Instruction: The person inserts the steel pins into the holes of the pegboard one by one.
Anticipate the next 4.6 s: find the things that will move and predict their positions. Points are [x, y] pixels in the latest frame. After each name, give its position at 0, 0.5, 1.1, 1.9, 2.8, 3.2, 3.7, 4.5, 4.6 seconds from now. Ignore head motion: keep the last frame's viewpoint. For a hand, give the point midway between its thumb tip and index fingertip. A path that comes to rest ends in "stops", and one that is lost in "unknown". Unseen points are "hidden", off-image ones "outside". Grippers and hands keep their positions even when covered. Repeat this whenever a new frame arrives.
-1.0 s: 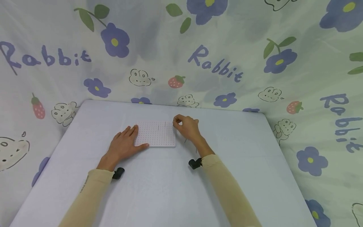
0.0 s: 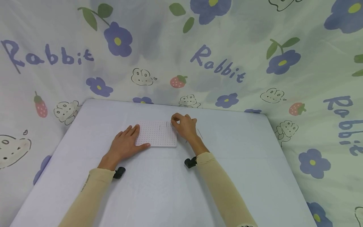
right hand: [165, 121] [165, 122] [165, 122] [165, 122] [175, 124] [185, 124] [196, 127] [196, 133] [195, 133]

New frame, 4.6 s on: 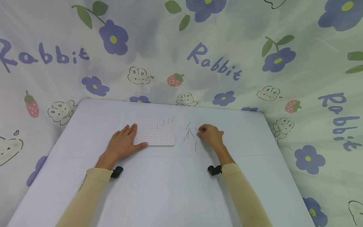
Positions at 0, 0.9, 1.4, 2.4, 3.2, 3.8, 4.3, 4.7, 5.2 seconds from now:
thin steel pin: [197, 132] [196, 132] [195, 132] [189, 125] [177, 123] [165, 126] [163, 127] stops
right hand: [193, 132] [192, 134] [191, 134] [184, 126] [171, 125] [159, 125] [157, 124] stops

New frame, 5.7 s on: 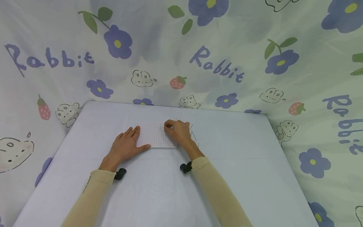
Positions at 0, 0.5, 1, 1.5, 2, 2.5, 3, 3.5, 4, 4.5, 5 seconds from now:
thin steel pin: [194, 136] [194, 136] [194, 136] [194, 136] [194, 136] [194, 136] [194, 135] [195, 135] [194, 134] [194, 133] [190, 130]
right hand: [158, 127] [158, 127] [160, 128] [173, 131] [188, 133] [189, 135] [188, 135] [190, 135] [191, 136] [191, 136] [184, 132]

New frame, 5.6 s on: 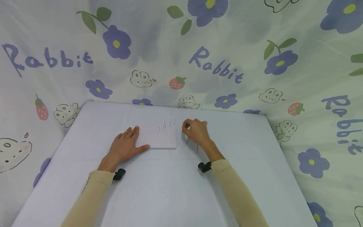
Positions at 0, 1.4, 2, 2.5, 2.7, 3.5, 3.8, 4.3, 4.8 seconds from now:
thin steel pin: [183, 129] [175, 124] stops
right hand: [178, 128] [170, 122] [169, 124] [169, 124] [169, 124] [181, 124] [187, 128] [191, 138] [191, 147]

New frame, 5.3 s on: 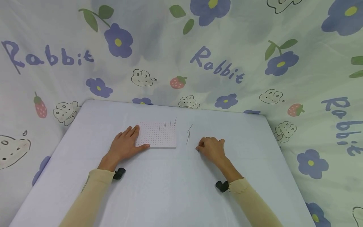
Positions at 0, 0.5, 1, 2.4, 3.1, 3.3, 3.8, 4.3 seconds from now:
thin steel pin: [198, 149] [199, 146] [198, 145] [191, 137] [180, 130] [177, 128] [174, 127] [172, 126]
right hand: [192, 149] [193, 147] [194, 147] [188, 135] [175, 126] [172, 124] [168, 125] [166, 124]

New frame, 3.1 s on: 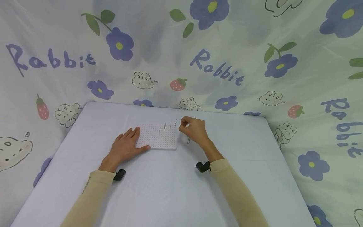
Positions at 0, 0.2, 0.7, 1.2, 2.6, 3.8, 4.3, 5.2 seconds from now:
thin steel pin: [180, 131] [177, 129] [174, 128] [172, 127] stops
right hand: [175, 127] [173, 125] [168, 126] [166, 125] [166, 126] [182, 134] [184, 139] [186, 140]

